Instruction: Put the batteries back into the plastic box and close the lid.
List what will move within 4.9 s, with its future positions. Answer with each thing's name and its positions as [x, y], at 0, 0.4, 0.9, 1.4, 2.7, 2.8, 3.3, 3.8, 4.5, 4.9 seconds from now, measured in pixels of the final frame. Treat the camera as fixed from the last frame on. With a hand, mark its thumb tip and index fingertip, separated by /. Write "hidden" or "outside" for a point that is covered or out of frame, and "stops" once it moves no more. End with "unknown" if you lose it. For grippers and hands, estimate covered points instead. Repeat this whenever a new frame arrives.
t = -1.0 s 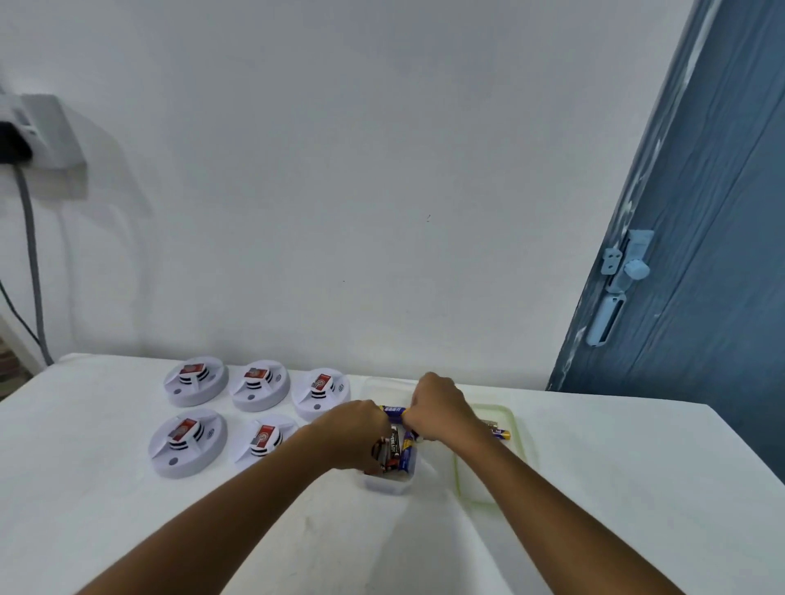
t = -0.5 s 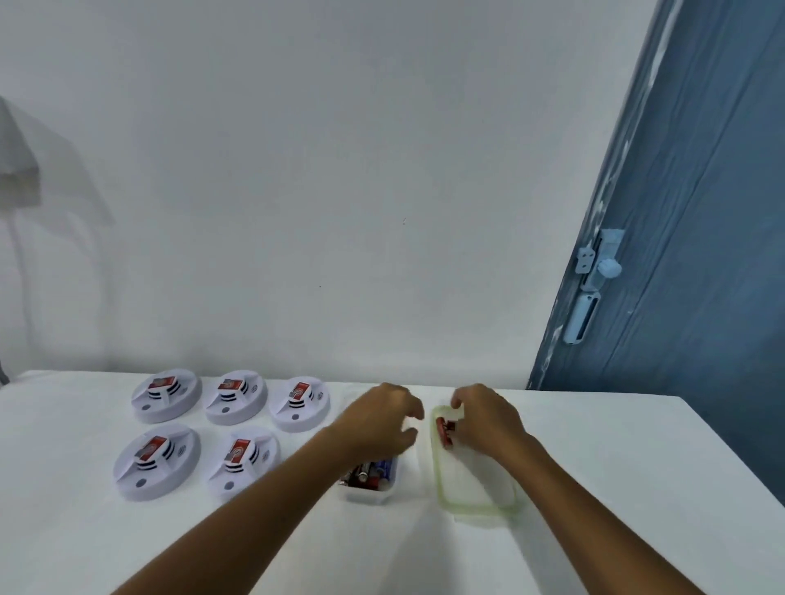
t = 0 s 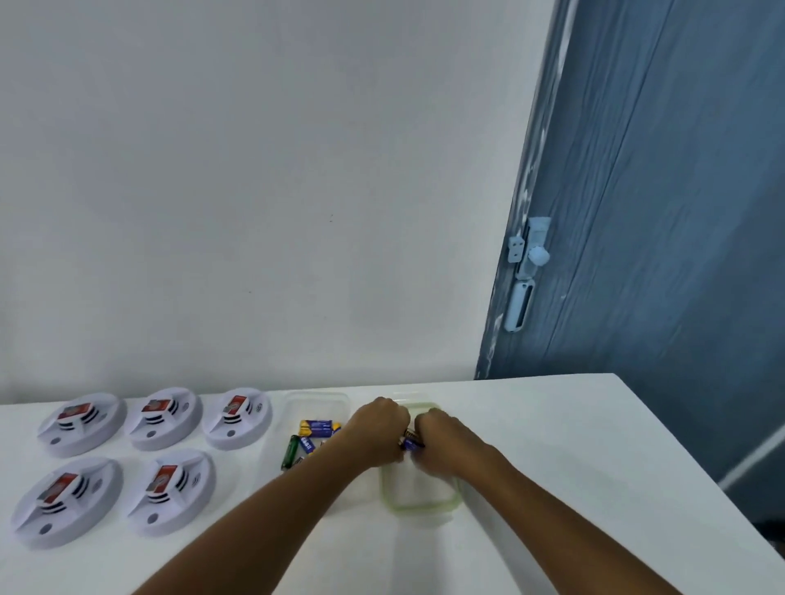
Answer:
clear plastic box: [307, 439] [307, 439] [307, 439] [307, 439] [307, 439] [307, 439] [307, 439] [308, 462] [319, 469] [325, 464]
translucent green-rimmed lid: [417, 466] [417, 466] [417, 466] [412, 451] [302, 447] [302, 444] [307, 444] [307, 447] [318, 450] [325, 447]
blue and yellow batteries: [412, 443] [400, 420] [316, 432] [313, 432] hidden hidden hidden hidden hidden hidden
left hand: [396, 440]/[390, 426] [380, 414]/[371, 404] [297, 417]/[298, 414] [481, 455]/[444, 415] [258, 436]/[257, 443] [259, 434]/[261, 439] [264, 431]/[254, 409] [313, 518]/[317, 458] [305, 497]/[301, 426] [314, 491]/[304, 433]
right hand: [418, 443]/[422, 440] [400, 432]/[410, 435] [326, 421]/[327, 418] [502, 420]/[489, 411] [331, 433]/[357, 418] [333, 433]/[357, 418] [341, 431]/[360, 396] [331, 425]/[339, 414] [322, 495]/[355, 437] [335, 484]/[362, 441]

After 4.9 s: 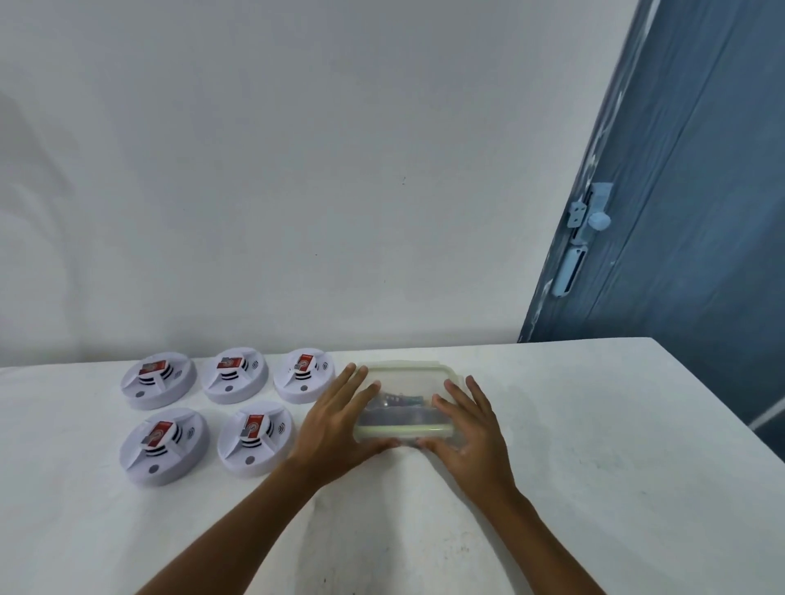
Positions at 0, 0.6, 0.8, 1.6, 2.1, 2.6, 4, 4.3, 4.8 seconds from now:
clear plastic box: [404, 413] [405, 411] [394, 403] [383, 407] [392, 412] [404, 418] [402, 416] [398, 414] [387, 424]
translucent green-rimmed lid: [404, 399] [405, 400] [394, 392] [383, 395] [391, 402] [403, 404] [402, 404] [397, 404] [386, 413]
left hand: [399, 436]/[377, 388] [410, 436]/[411, 401] [396, 434]/[381, 376] [398, 444]/[371, 390] [391, 463]/[376, 383] [389, 418]/[349, 375] [393, 447]/[362, 398] [349, 405]/[338, 364] [351, 428]/[347, 421]
right hand: [420, 430]/[434, 394] [480, 350]/[463, 348] [456, 388]/[452, 369] [417, 361]/[420, 341] [400, 369]/[401, 353] [438, 398]/[445, 376] [430, 436]/[437, 397] [425, 399]/[439, 372] [397, 427]/[414, 422]

